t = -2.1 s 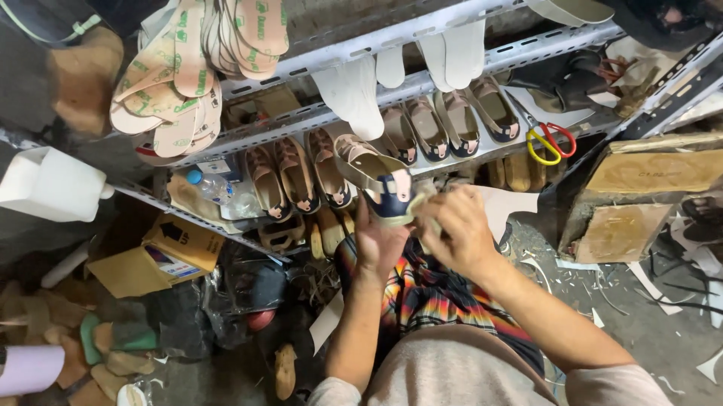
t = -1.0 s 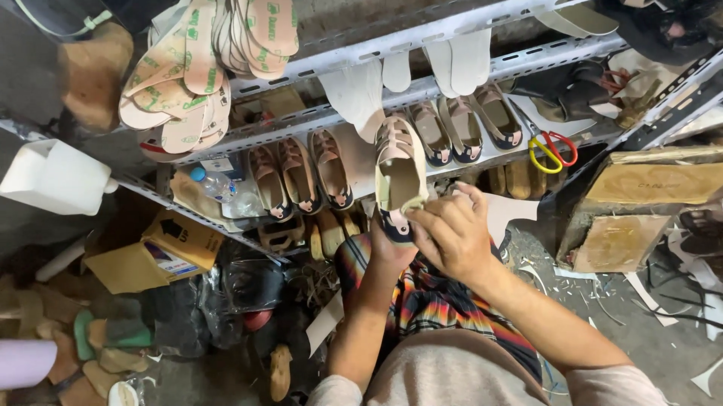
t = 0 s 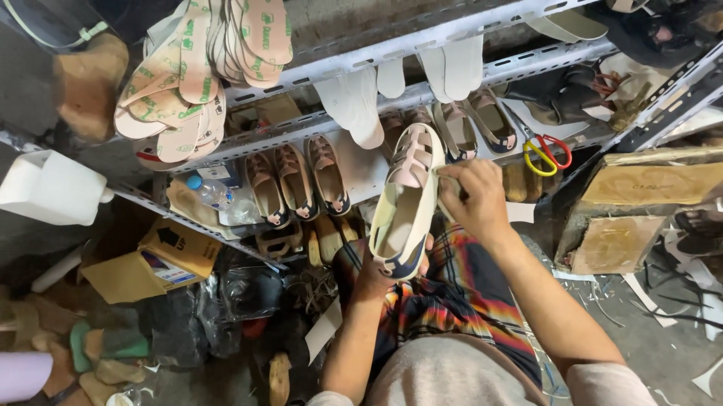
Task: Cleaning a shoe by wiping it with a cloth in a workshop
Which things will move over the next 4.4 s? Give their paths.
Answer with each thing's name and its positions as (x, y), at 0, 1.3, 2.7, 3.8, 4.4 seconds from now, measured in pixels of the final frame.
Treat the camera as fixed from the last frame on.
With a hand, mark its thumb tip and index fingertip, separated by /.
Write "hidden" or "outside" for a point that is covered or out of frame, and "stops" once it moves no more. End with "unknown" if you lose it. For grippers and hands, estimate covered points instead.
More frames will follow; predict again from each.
cream and pink shoe with navy heel: (407, 203) (428, 229) (427, 226) (432, 208) (433, 210)
small pale wiping cloth: (443, 180) (465, 203) (467, 184) hidden hidden
left hand: (389, 215)/(409, 211) (394, 243)/(411, 237) (404, 253)/(404, 227) (414, 234)/(409, 204) (414, 236)/(413, 206)
right hand: (442, 184)/(443, 177) (467, 183)/(463, 175) (473, 193)/(470, 186) (423, 230)/(428, 230) (432, 215)/(439, 215)

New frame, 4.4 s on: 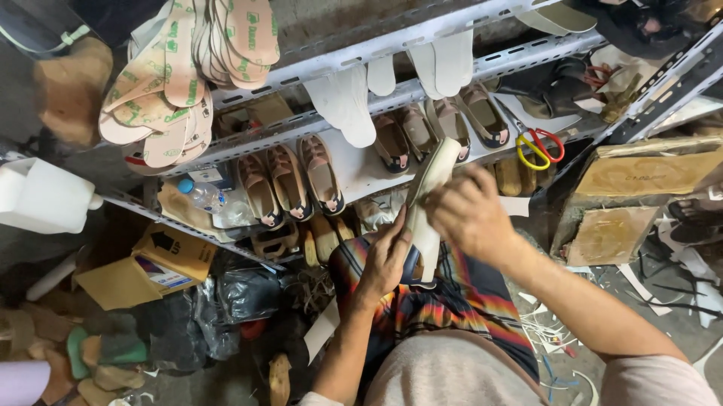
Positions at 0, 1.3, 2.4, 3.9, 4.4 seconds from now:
cream and pink shoe with navy heel: (427, 209) (427, 215) (423, 226) (389, 213) (399, 205)
small pale wiping cloth: hidden (461, 169) (481, 189) (443, 202) hidden
left hand: (408, 235)/(407, 205) (414, 249)/(404, 217) (403, 259)/(394, 231) (353, 274)/(392, 242) (362, 242)/(408, 233)
right hand: (425, 215)/(433, 215) (471, 166)/(470, 155) (476, 176)/(470, 171) (442, 192)/(443, 184) (435, 193)/(435, 190)

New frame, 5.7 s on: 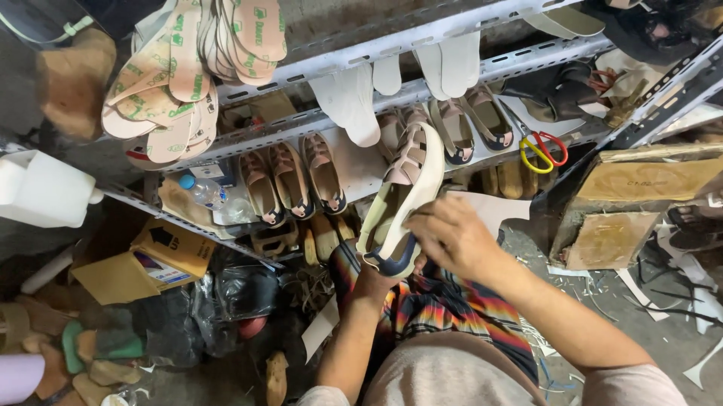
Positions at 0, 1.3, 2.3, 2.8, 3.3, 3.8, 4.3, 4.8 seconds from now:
small pale wiping cloth: hidden hidden hidden hidden (467, 177) (432, 206) (448, 152) (444, 166)
right hand: (421, 235)/(412, 229) (437, 199)/(433, 192) (420, 248)/(409, 237) (438, 225)/(431, 217) (475, 169)/(470, 167) (436, 210)/(430, 204) (455, 164)/(449, 152) (450, 180)/(445, 174)

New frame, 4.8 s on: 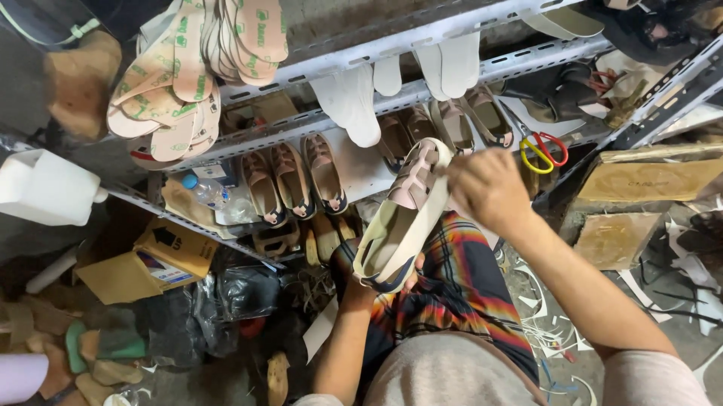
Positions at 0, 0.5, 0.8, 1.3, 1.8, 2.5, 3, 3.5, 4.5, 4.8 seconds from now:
cream and pink shoe with navy heel: hidden hidden hidden hidden hidden hidden (398, 217) (406, 217) (426, 225) (426, 221)
small pale wiping cloth: (444, 167) hidden hidden hidden (473, 170) (455, 202) (451, 210) (456, 154) (469, 160) (459, 173)
right hand: (450, 181)/(446, 175) (433, 211)/(428, 202) (433, 222)/(427, 212) (440, 217)/(433, 210) (470, 173)/(465, 158) (450, 200)/(442, 187) (446, 211)/(439, 198) (460, 161)/(455, 150) (466, 162)/(460, 153) (454, 174)/(445, 163)

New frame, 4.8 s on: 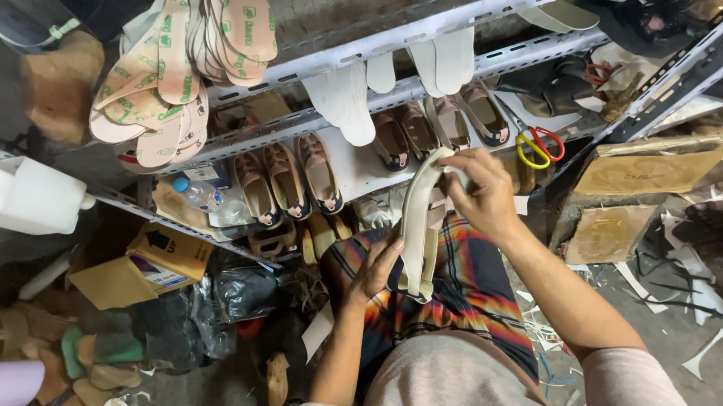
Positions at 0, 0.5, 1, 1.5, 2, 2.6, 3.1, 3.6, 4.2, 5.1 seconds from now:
cream and pink shoe with navy heel: (423, 223) (424, 216) (426, 210) (419, 196) (426, 209) (427, 219) (426, 221) (418, 214) (408, 186) (406, 184)
small pale wiping cloth: (455, 174) (449, 176) (441, 174) hidden hidden (473, 157) (477, 151) (471, 150) (436, 206) (422, 233)
left hand: (408, 238)/(414, 212) (410, 241)/(406, 211) (409, 231)/(407, 198) (408, 225)/(401, 187) (410, 234)/(409, 200) (396, 244)/(403, 222) (398, 240)/(408, 234) (364, 233)/(418, 248) (375, 207)/(413, 198) (383, 202)/(414, 207)
right hand: (451, 175)/(441, 163) (449, 177)/(443, 169) (445, 177)/(442, 170) (419, 223)/(427, 224) (427, 213)/(436, 213) (469, 161)/(462, 149) (469, 156)/(463, 145) (468, 149)/(460, 138) (430, 207)/(421, 198) (423, 226)/(415, 224)

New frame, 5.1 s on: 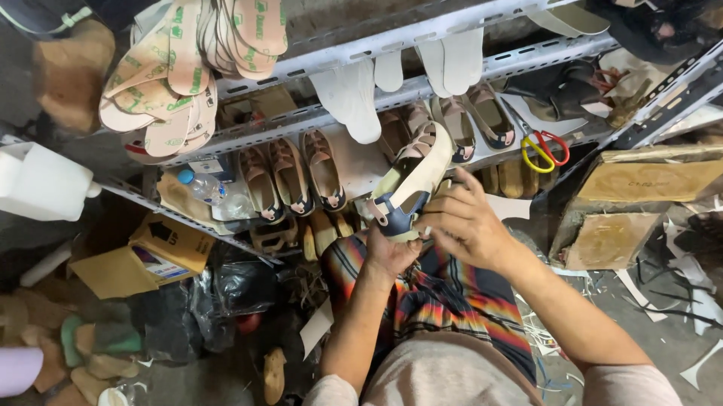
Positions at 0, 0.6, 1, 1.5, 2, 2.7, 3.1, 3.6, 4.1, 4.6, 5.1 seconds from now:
cream and pink shoe with navy heel: (411, 183) (414, 184) (418, 181) (412, 181) (399, 174) (377, 194) (375, 207) (373, 211) (373, 209) (375, 210) (368, 210)
small pale wiping cloth: (426, 231) (435, 213) (431, 226) (434, 216) (449, 217) (461, 205) (434, 206) (442, 191) (431, 205) (429, 208) (448, 192)
left hand: (387, 200)/(418, 206) (394, 195)/(417, 202) (398, 192)/(417, 197) (398, 186)/(420, 191) (406, 193)/(424, 188) (414, 199)/(413, 188) (415, 198)/(405, 185) (416, 200)/(398, 184) (410, 198)/(399, 184) (416, 199)/(399, 186) (404, 201)/(392, 188)
right hand: (428, 225)/(420, 222) (435, 210)/(428, 201) (430, 224)/(422, 214) (434, 215)/(430, 204) (451, 217)/(445, 209) (460, 205)/(452, 195) (438, 205)/(430, 195) (441, 192)/(441, 182) (430, 201)/(429, 195) (430, 208)/(431, 201) (451, 195)/(448, 188)

